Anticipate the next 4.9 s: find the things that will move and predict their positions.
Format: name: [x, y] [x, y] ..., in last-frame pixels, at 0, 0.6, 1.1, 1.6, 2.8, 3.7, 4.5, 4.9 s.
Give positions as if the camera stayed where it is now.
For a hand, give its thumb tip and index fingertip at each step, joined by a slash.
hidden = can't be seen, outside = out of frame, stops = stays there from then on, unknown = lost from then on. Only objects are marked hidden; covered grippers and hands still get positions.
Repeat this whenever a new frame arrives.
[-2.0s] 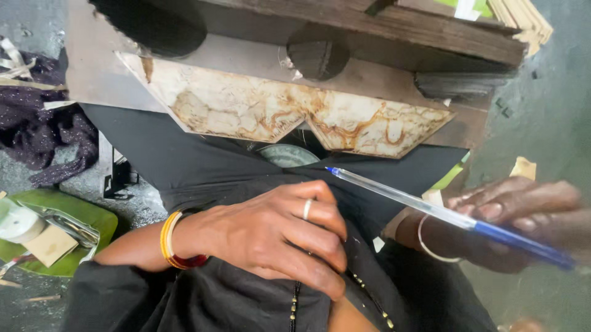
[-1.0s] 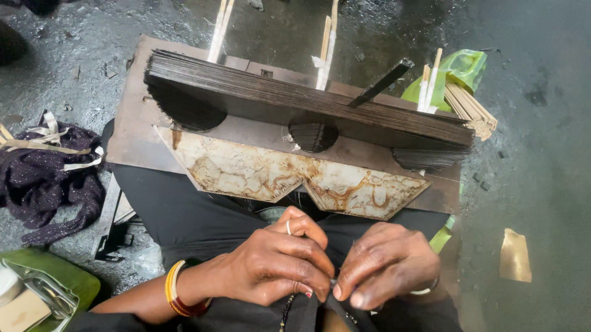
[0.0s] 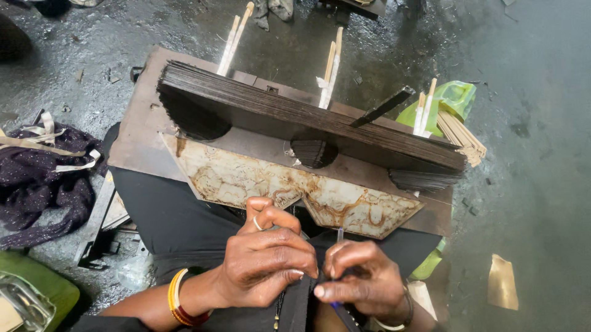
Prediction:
clear ballpoint pen with blue cap: [339, 272] [338, 253] [344, 253] [334, 261] [353, 319] [353, 324] [351, 311] outside
left hand: [310, 271]/[310, 265] [312, 294]/[315, 290] [322, 248]/[316, 233] [320, 256]/[318, 242] [303, 272]/[319, 264] [314, 292]/[323, 281] [320, 285]/[320, 266] [311, 314]/[303, 290]
right hand: [320, 297]/[323, 289] [358, 248]/[366, 236] [340, 250]/[348, 237] [326, 247]/[331, 239] [337, 300]/[342, 285] [338, 284]/[341, 285] [343, 275]/[353, 270] [358, 291]/[358, 278]

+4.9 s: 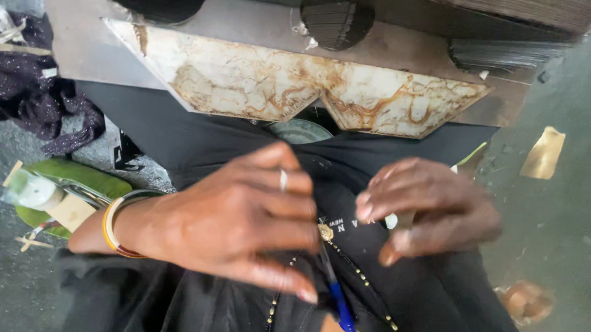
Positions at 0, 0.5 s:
left hand: [314, 266]/[304, 230] [306, 111]/[310, 38]
right hand: [382, 225]/[384, 213] [341, 110]/[364, 56]

